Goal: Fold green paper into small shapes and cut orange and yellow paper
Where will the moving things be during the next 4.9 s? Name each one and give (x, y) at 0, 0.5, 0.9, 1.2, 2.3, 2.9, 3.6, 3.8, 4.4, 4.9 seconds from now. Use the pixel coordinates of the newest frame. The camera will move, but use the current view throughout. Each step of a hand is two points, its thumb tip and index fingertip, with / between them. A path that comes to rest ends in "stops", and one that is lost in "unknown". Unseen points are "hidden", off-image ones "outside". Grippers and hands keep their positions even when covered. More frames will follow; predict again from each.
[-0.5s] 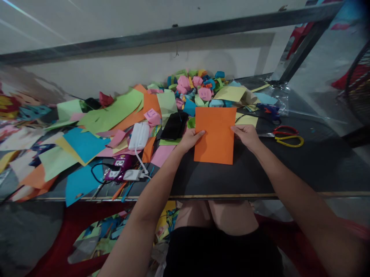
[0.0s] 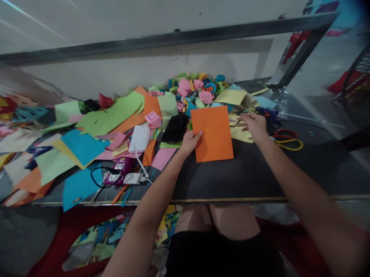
orange paper sheet: (212, 134) (213, 134) (213, 131) (211, 127) (210, 113) (227, 109) stops
pale yellow paper square: (231, 96) (234, 89) (220, 139) (217, 139) (213, 130) (223, 125) (222, 124) (222, 124) (222, 124) (218, 122)
left hand: (204, 130)/(203, 132) (203, 131)/(203, 133) (203, 130)/(202, 134) (199, 126)/(202, 130) (204, 129)/(201, 128) (206, 130)/(203, 130) (217, 134)/(215, 139) (218, 134)/(215, 139) (216, 135)/(212, 141) (207, 128)/(203, 134)
right hand: (237, 112)/(239, 115) (242, 90)/(243, 96) (232, 142)/(237, 144) (228, 141)/(233, 137) (225, 137)/(226, 138) (235, 127)/(232, 130) (236, 128)/(234, 133) (236, 128)/(234, 132) (236, 127)/(236, 131) (229, 131)/(233, 134)

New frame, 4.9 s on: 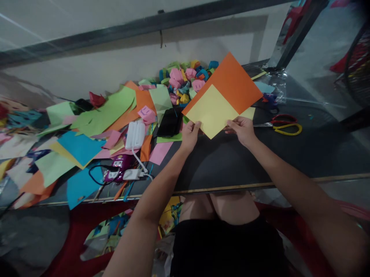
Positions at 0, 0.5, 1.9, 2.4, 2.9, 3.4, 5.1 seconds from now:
orange paper sheet: (221, 95) (220, 96) (220, 103) (222, 99) (220, 99) (220, 95) (221, 105)
left hand: (201, 118)/(199, 125) (203, 120)/(201, 123) (215, 129)/(212, 128) (215, 129)/(210, 129) (216, 130)/(213, 132) (219, 133)/(214, 136) (201, 121)/(196, 131)
right hand: (224, 120)/(230, 123) (225, 120)/(228, 124) (226, 119)/(227, 120) (225, 118)/(227, 120) (217, 130)/(220, 132) (217, 130)/(219, 130) (225, 118)/(227, 125)

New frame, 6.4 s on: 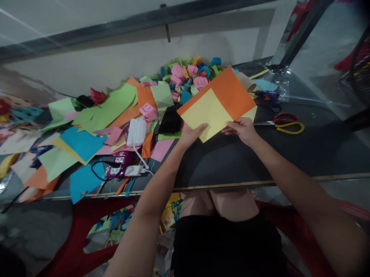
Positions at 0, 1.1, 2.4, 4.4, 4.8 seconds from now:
orange paper sheet: (217, 105) (217, 103) (218, 102) (200, 92) (195, 93)
pale yellow paper square: (206, 115) (207, 116) (207, 115) (194, 106) (190, 106)
scissors with red and yellow handles: (279, 123) (279, 123) (279, 123) hidden (234, 119)
left hand: (206, 124)/(201, 115) (206, 122)/(202, 116) (206, 122)/(202, 115) (197, 116)/(192, 108) (193, 114)/(186, 106)

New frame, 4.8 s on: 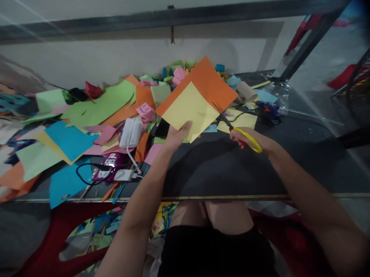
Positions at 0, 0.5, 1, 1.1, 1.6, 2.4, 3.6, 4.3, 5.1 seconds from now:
orange paper sheet: (198, 99) (202, 102) (203, 101) (203, 102) (202, 101) (200, 97) (205, 102) (208, 107) (208, 106)
pale yellow paper square: (191, 112) (194, 113) (194, 114) (195, 114) (194, 114) (192, 111) (197, 115) (201, 118) (202, 118)
left hand: (194, 121)/(186, 111) (195, 122)/(187, 112) (196, 122)/(189, 114) (196, 122)/(189, 114) (196, 122)/(189, 115) (195, 121)/(192, 118) (199, 125)/(196, 117) (203, 128)/(199, 118) (203, 128)/(197, 116)
right hand: (227, 131)/(233, 140) (228, 133)/(235, 140) (227, 134)/(235, 142) (227, 134)/(236, 142) (226, 133)/(236, 141) (226, 133)/(237, 141) (229, 136)/(226, 139) (228, 133)/(232, 142) (226, 132)/(236, 143)

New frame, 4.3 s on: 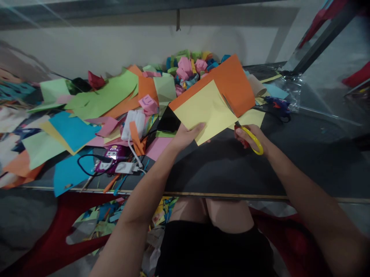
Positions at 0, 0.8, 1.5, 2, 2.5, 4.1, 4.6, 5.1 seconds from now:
orange paper sheet: (213, 100) (214, 99) (206, 98) (199, 92) (228, 130) (224, 133) (203, 108) (206, 100)
pale yellow paper square: (205, 112) (206, 112) (206, 112) (196, 106) (212, 133) (207, 134) (203, 117) (200, 114)
scissors with red and yellow handles: (242, 129) (243, 129) (243, 129) (254, 126) (272, 116) (254, 104) (269, 143) (244, 140)
left hand: (207, 122)/(203, 113) (207, 123)/(201, 110) (207, 123)/(201, 110) (200, 118)/(197, 113) (207, 141)/(207, 137) (205, 131)/(204, 130) (199, 117)/(197, 115) (197, 116)/(195, 113)
right hand: (233, 129)/(237, 138) (231, 128)/(242, 140) (235, 129)/(239, 139) (262, 125)/(249, 138) (260, 109)/(244, 118) (240, 106)/(249, 106) (271, 134)/(266, 155) (246, 133)/(232, 149)

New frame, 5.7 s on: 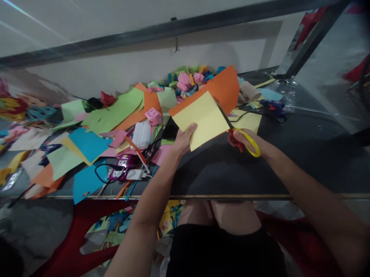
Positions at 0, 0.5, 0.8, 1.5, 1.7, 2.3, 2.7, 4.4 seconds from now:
orange paper sheet: (208, 105) (213, 108) (214, 106) (215, 109) (215, 109) (218, 107) (218, 108) (222, 143)
pale yellow paper square: (201, 121) (204, 121) (203, 120) (208, 122) (208, 123) (208, 122) (208, 123) (221, 149)
scissors with red and yellow handles: (237, 133) (236, 129) (236, 133) (242, 135) (241, 134) (241, 135) (241, 136) (246, 120)
left hand: (197, 122)/(195, 117) (198, 124)/(196, 117) (198, 123)/(199, 119) (200, 125)/(199, 120) (201, 125)/(200, 119) (201, 125)/(199, 117) (202, 125)/(200, 119) (217, 146)/(216, 147)
right hand: (232, 130)/(232, 143) (228, 127)/(234, 138) (221, 144)/(231, 135) (227, 139)/(235, 138) (227, 139)/(236, 138) (225, 137)/(237, 138) (226, 136)/(240, 139) (235, 125)/(239, 133)

